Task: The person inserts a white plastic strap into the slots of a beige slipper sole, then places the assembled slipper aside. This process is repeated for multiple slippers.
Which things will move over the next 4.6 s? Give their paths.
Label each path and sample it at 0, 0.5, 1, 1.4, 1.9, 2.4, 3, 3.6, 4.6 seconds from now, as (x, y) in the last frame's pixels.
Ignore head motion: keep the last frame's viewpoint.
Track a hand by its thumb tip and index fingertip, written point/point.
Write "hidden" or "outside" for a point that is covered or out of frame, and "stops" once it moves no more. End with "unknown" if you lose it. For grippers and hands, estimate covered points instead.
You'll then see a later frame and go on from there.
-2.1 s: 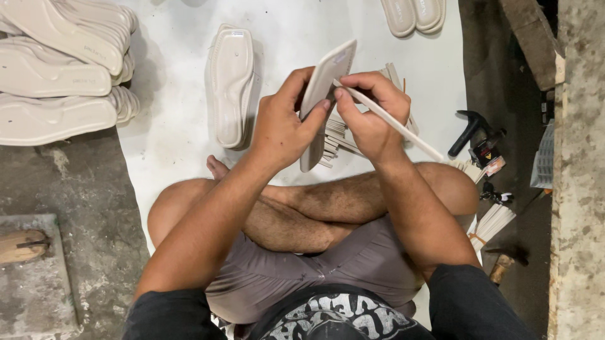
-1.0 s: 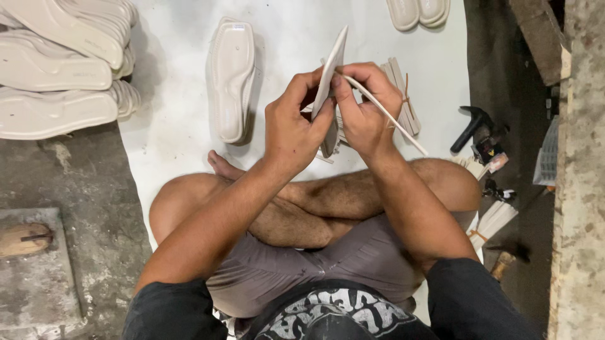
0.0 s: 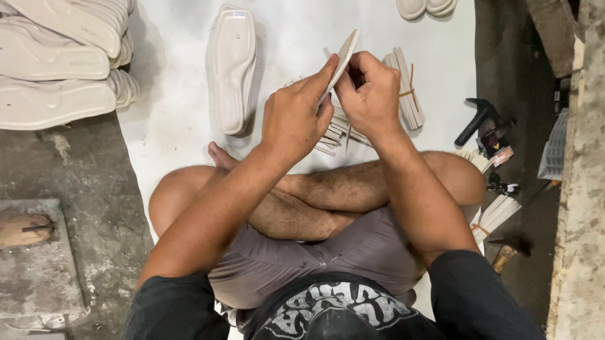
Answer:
beige slipper sole: (340, 66) (344, 65) (333, 80) (328, 89) (331, 60) (314, 108) (289, 47) (393, 13) outside
white plastic strap: (354, 76) (356, 79) (358, 83) (355, 88) (362, 87) (280, 44) (238, 4) hidden hidden
beige slipper sole: (233, 69) (233, 69) (233, 69) (233, 69) (233, 69) (233, 69) (233, 69) (233, 69) (294, 115)
white plastic strap: (340, 73) (340, 73) (340, 73) (340, 73) (340, 73) (340, 73) (340, 73) (340, 73) (414, 124)
left hand: (325, 99)/(338, 53) (326, 105)/(340, 60) (317, 80)/(323, 61) (315, 80)/(321, 63) (322, 86)/(309, 46) (318, 87)/(329, 64) (275, 32)/(255, 10) (250, 66)/(212, 36) (291, 86)/(282, 65)
right hand: (339, 67)/(342, 72) (340, 71)/(351, 75) (339, 78)/(334, 72) (334, 84)/(339, 78) (364, 55)/(354, 64) (351, 70)/(350, 54) (328, 92)/(320, 83) (390, 33)/(401, 25) (394, 88)/(387, 73)

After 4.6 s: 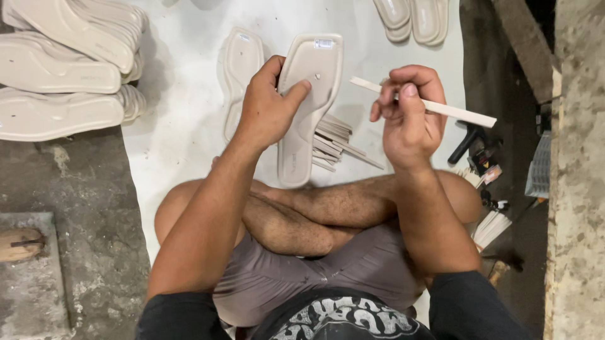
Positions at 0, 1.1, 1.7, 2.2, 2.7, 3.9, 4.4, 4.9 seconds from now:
beige slipper sole: (308, 109) (330, 94) (346, 77) (335, 80) (337, 67) (344, 66) (337, 86) (325, 95)
white plastic strap: (423, 103) (399, 111) (397, 118) (387, 104) (382, 104) (353, 76) (353, 93) (355, 92)
left hand: (305, 84)/(298, 66) (334, 91)/(332, 75) (340, 100)/(345, 63) (329, 96)/(332, 63) (328, 85)/(336, 58) (338, 94)/(343, 57) (327, 90)/(336, 72) (318, 82)/(327, 63)
right hand: (400, 85)/(394, 72) (349, 89)/(356, 83) (349, 79)/(351, 78) (344, 81)/(346, 74) (338, 76)/(342, 72) (342, 71)/(345, 66) (337, 87)/(338, 80) (335, 87)/(337, 81)

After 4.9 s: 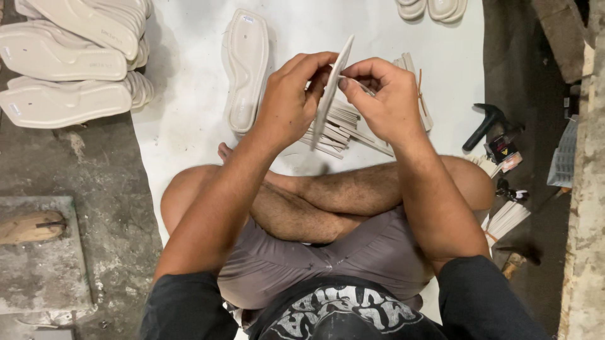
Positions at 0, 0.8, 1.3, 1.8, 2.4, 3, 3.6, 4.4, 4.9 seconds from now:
beige slipper sole: (331, 92) (355, 103) (334, 114) (379, 117) (408, 118) outside outside stops
white plastic strap: (364, 88) (358, 84) (360, 92) (274, 64) (282, 54) hidden hidden hidden hidden
beige slipper sole: (246, 70) (246, 70) (246, 70) (246, 70) (246, 70) (246, 70) (270, 43) (334, 82) (331, 85)
white plastic strap: hidden hidden hidden hidden hidden hidden hidden (370, 73) (384, 55)
left hand: (324, 77)/(334, 57) (329, 81)/(338, 56) (319, 81)/(340, 55) (325, 79)/(330, 48) (320, 82)/(333, 64) (273, 58)/(233, 25) (268, 46)/(248, 11) (323, 65)/(315, 44) (324, 65)/(313, 46)
right hand: (342, 82)/(344, 75) (343, 82)/(345, 77) (345, 86)/(346, 83) (362, 74)/(360, 62) (353, 86)/(348, 73) (366, 41)/(372, 32) (344, 93)/(345, 88) (375, 74)/(373, 61) (382, 62)/(363, 68)

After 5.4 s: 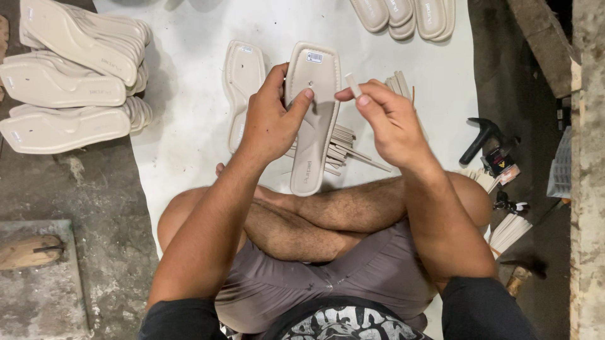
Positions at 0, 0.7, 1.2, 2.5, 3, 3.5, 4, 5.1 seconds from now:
beige slipper sole: (312, 117) (313, 124) (307, 123) (339, 88) (342, 96) (319, 117) (319, 117) (316, 127)
white plastic strap: (357, 92) (377, 85) (367, 116) (346, 93) (354, 97) (346, 102) (344, 102) (313, 90)
left hand: (310, 91)/(298, 69) (309, 93)/(299, 70) (310, 99)/(301, 77) (332, 109)/(337, 79) (333, 109)/(335, 83) (314, 97)/(325, 83) (313, 99)/(323, 88) (305, 92)/(320, 84)
right hand: (360, 97)/(341, 96) (395, 84)/(380, 80) (362, 101)/(353, 93) (345, 95)/(344, 89) (341, 94)/(341, 90) (332, 98)/(335, 94) (332, 101)/(334, 96) (334, 99)/(334, 105)

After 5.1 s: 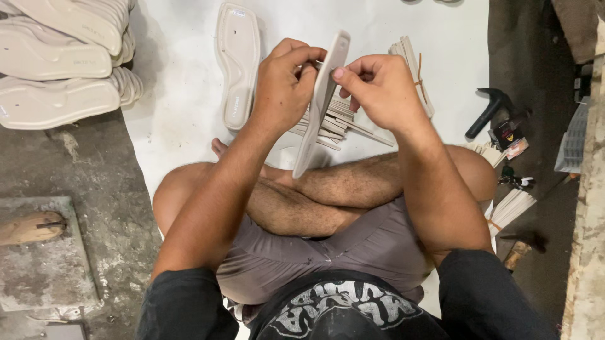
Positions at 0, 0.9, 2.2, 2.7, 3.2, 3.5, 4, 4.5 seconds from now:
beige slipper sole: (320, 102) (273, 58) (457, 32) stops
white plastic strap: (317, 64) (313, 10) hidden hidden hidden hidden hidden hidden
beige slipper sole: (238, 65) hidden (246, 50) (244, 61) (294, 80) (303, 85) (310, 94) (316, 98)
white plastic strap: hidden hidden hidden (324, 74) (329, 69) (334, 75) (325, 95) (334, 85)
left hand: (308, 66)/(324, 57) (241, 41)/(247, 22) (239, 65)/(218, 39) (240, 38)/(212, 5) (282, 63)/(270, 50) (291, 65)/(285, 51) (308, 85)/(299, 79) (312, 91)/(309, 63)
right hand: (339, 74)/(339, 80) (298, 126)/(313, 82) (324, 99)/(326, 96) (330, 77)/(328, 77) (343, 83)/(336, 73) (345, 80)/(342, 77) (330, 102)/(330, 92) (323, 83)/(326, 73)

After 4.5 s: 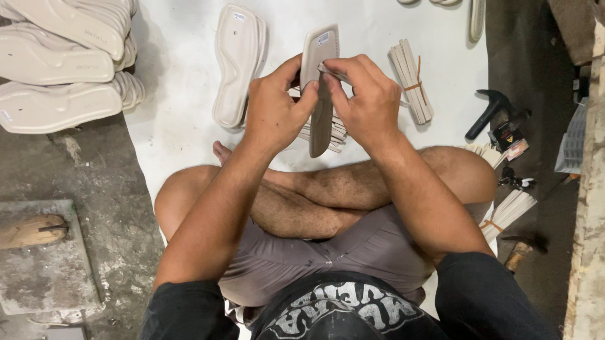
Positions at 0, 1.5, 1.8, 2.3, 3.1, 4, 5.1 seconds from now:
beige slipper sole: (320, 91) (322, 110) (323, 108) (324, 109) (326, 62) (327, 101) (321, 100)
white plastic strap: (338, 76) (339, 76) (336, 76) (359, 73) (349, 75) (336, 76) (348, 84)
left hand: (317, 83)/(313, 55) (314, 78)/(314, 68) (316, 82)/(305, 43) (317, 80)/(308, 39) (324, 84)/(320, 48) (324, 86)/(320, 51) (317, 74)/(320, 55)
right hand: (327, 75)/(330, 64) (328, 72)/(332, 69) (331, 77)/(334, 72) (325, 82)/(326, 78) (331, 70)/(329, 66) (332, 75)/(334, 70) (336, 79)/(348, 66)

